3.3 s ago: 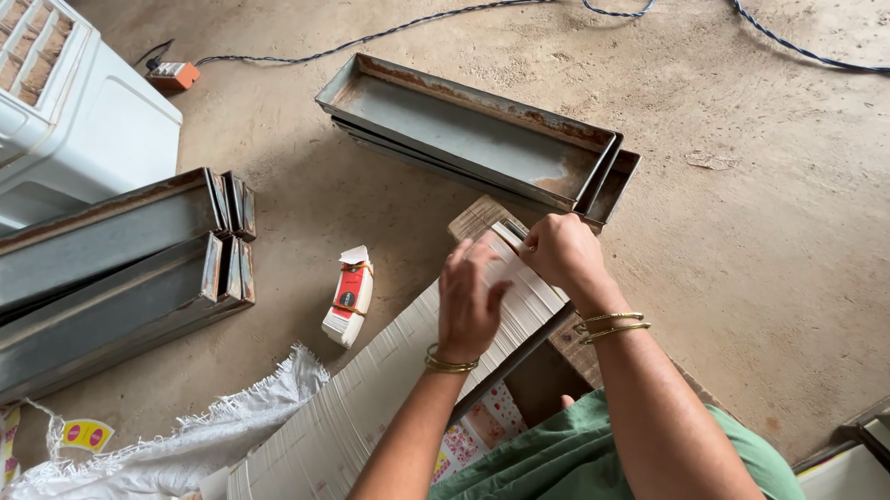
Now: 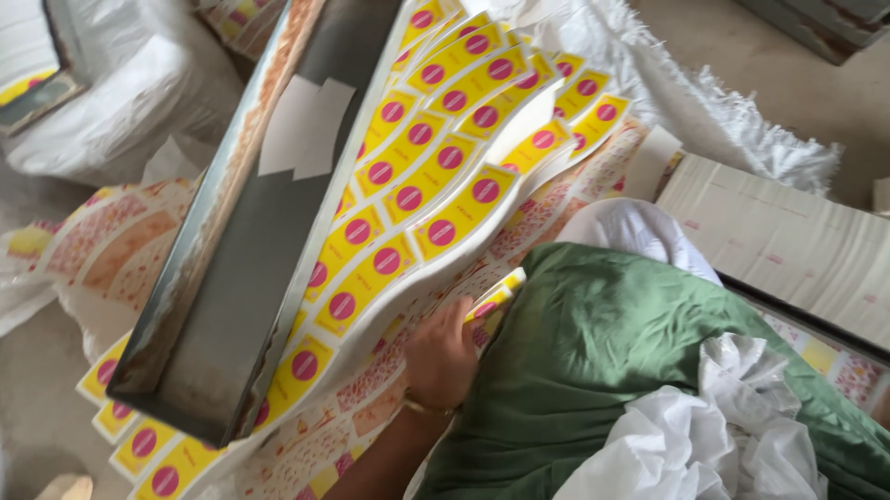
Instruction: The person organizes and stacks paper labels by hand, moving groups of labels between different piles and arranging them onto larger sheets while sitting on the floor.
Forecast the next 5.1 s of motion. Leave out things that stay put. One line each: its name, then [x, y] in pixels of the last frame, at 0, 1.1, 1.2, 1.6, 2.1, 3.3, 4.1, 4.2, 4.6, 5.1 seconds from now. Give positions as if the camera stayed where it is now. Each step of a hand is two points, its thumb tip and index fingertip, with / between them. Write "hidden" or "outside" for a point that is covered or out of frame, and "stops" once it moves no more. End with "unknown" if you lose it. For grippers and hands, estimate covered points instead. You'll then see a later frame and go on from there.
stack of yellow paper labels: hidden [624, 360] [623, 356] [634, 353] [648, 353] [666, 353] [614, 306] [611, 303] [688, 265] outside
thin stack of yellow paper labels: [495, 297] [451, 269] [456, 281] [439, 412] stops
left hand: [480, 324]/[475, 304] [598, 244]/[606, 224] [583, 249]/[589, 224] [516, 298]/[552, 264] [593, 337]/[600, 284] [635, 347]/[631, 317] [565, 311]/[577, 261] [575, 304]/[574, 259] [634, 248]/[660, 235] outside

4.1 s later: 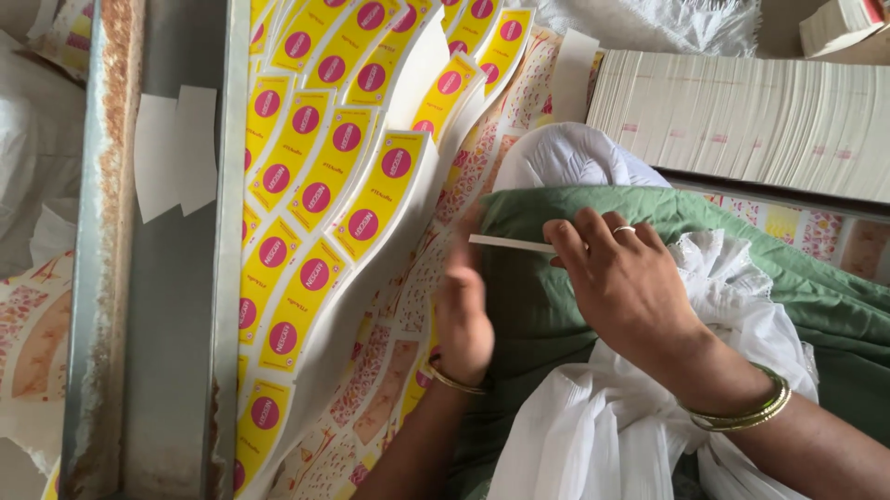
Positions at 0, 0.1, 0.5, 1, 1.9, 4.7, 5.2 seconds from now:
stack of yellow paper labels: [521, 246] [517, 244] [571, 185] outside outside hidden hidden
thin stack of yellow paper labels: [421, 375] [421, 375] [421, 375] [421, 375] [421, 375] [421, 375] [415, 395]
stack of yellow paper labels: hidden hidden hidden hidden hidden [516, 452] [625, 321]
left hand: [457, 271]/[470, 210] [474, 258]/[469, 208] [525, 180]/[544, 158] outside outside [505, 412]/[498, 379] [397, 436]/[361, 402]
right hand: [563, 256]/[558, 228] [563, 258]/[554, 225] [646, 226]/[645, 201] outside outside unknown

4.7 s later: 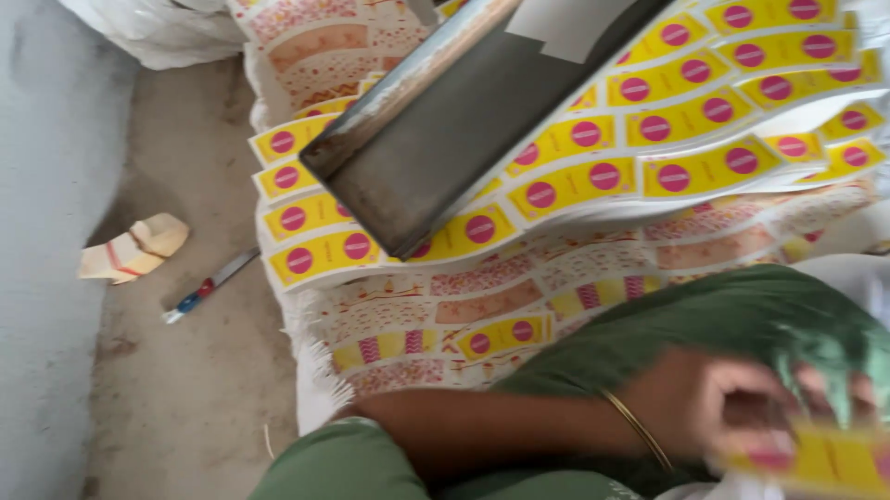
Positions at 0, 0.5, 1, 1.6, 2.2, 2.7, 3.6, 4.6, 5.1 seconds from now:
thin stack of yellow paper labels: [501, 336] [494, 330] [542, 303] outside hidden hidden hidden hidden hidden
stack of yellow paper labels: [820, 461] [779, 456] [761, 465] [820, 495] [784, 482] [799, 488] [784, 435] [801, 403] [775, 394]
left hand: [759, 425]/[758, 399] [493, 346]/[499, 298] [521, 301]/[525, 294] outside [818, 433]/[870, 435] [828, 427]/[855, 428] [806, 410]/[847, 388] [845, 228]/[866, 175] [762, 59]/[794, 31]

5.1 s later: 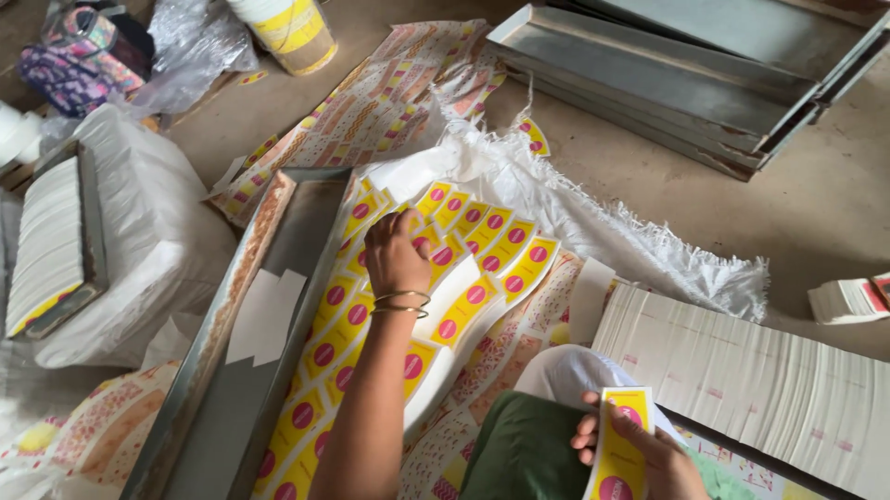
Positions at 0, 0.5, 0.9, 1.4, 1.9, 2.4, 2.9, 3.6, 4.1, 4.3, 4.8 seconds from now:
stack of yellow paper labels: [622, 451] [618, 454] [619, 444] [558, 238] [504, 255] [592, 244] [657, 496] outside outside outside outside
small stack of yellow paper labels: [473, 218] [473, 218] [489, 236] [470, 229] [446, 204] [525, 174] [580, 430] outside outside [449, 486] outside
small stack of yellow paper labels: [489, 231] [489, 231] [489, 231] [489, 231] [482, 222] [568, 210] [631, 468] outside outside outside outside
left hand: [421, 237]/[421, 216] [507, 216]/[528, 210] [482, 220]/[500, 204] [474, 226]/[490, 211] [441, 227]/[429, 190] [455, 241]/[450, 203] [597, 424]/[578, 397] outside/[572, 473] outside/[477, 486] [456, 490]/[440, 474] [563, 498]/[559, 469]
right hand: [616, 409]/[588, 400] [614, 414]/[583, 405] [620, 398]/[590, 391] [528, 233]/[536, 215] [473, 232]/[484, 230] [576, 208]/[575, 203] [632, 454]/[618, 435] outside outside outside outside

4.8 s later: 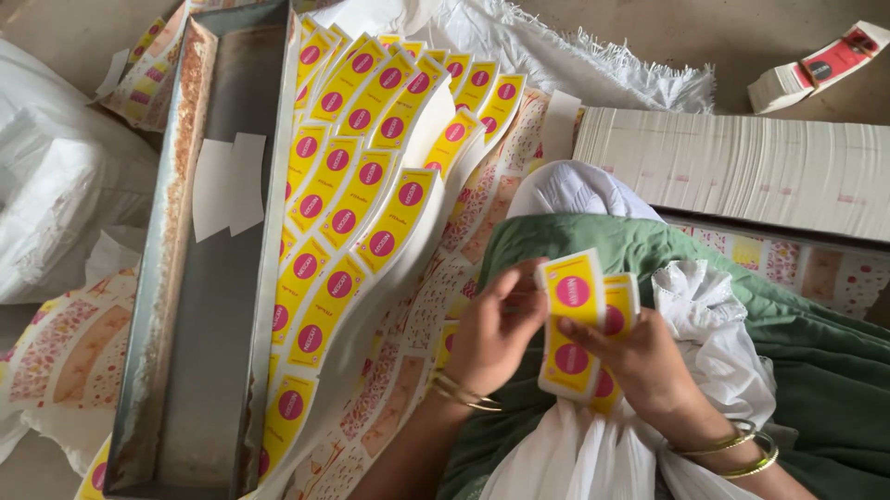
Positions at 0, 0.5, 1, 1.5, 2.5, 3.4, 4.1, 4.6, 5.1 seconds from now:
stack of yellow paper labels: [613, 344] [592, 327] [559, 332] [552, 279] [599, 285] [547, 267] [548, 281] stops
small stack of yellow paper labels: [572, 326] [587, 342] hidden hidden hidden hidden hidden hidden hidden
left hand: [538, 299]/[530, 280] [592, 312]/[579, 290] [547, 324]/[543, 299] [439, 292]/[469, 250] [559, 231]/[553, 202] [479, 244]/[492, 200] [526, 286]/[524, 267] [513, 276]/[511, 269] [497, 271]/[517, 259]
right hand: [576, 321]/[569, 326] [646, 268]/[572, 274] [557, 364]/[549, 306] [591, 292]/[575, 266] [738, 236]/[651, 221] [584, 288]/[565, 244] [584, 301]/[558, 258] [592, 305]/[559, 284] [586, 294]/[559, 285]

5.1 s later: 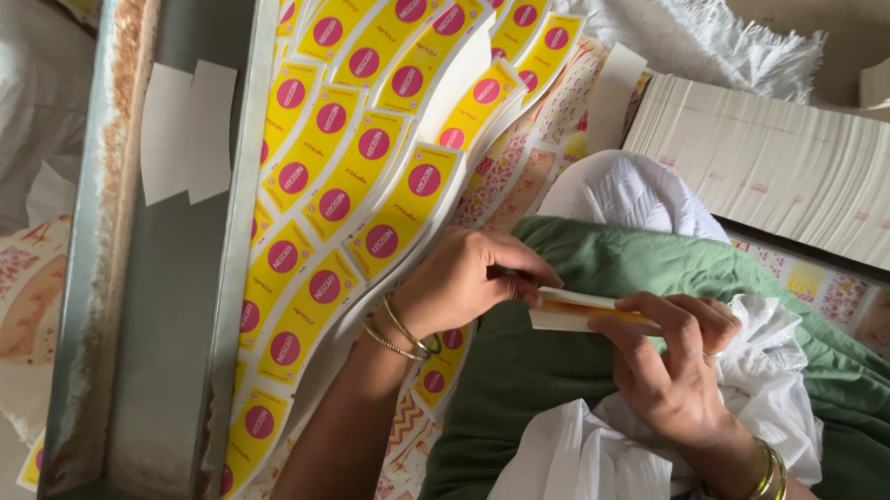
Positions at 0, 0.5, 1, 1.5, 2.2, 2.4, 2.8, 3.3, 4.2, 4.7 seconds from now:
stack of yellow paper labels: [591, 311] [582, 305] [580, 288] [579, 283] [570, 296] [574, 298] [583, 299] [643, 234] outside outside
left hand: [523, 288]/[552, 279] [522, 283]/[542, 263] [504, 286]/[503, 277] [502, 281]/[498, 263] [489, 305]/[473, 248] [521, 320]/[508, 239] [541, 266]/[541, 219] [591, 211]/[624, 201] outside outside
right hand: [628, 324]/[600, 318] [617, 328]/[585, 326] [589, 325]/[587, 324] [580, 321]/[585, 326] [605, 309]/[591, 279] [603, 323]/[598, 279] [612, 317]/[614, 279] [696, 300]/[703, 270] outside outside

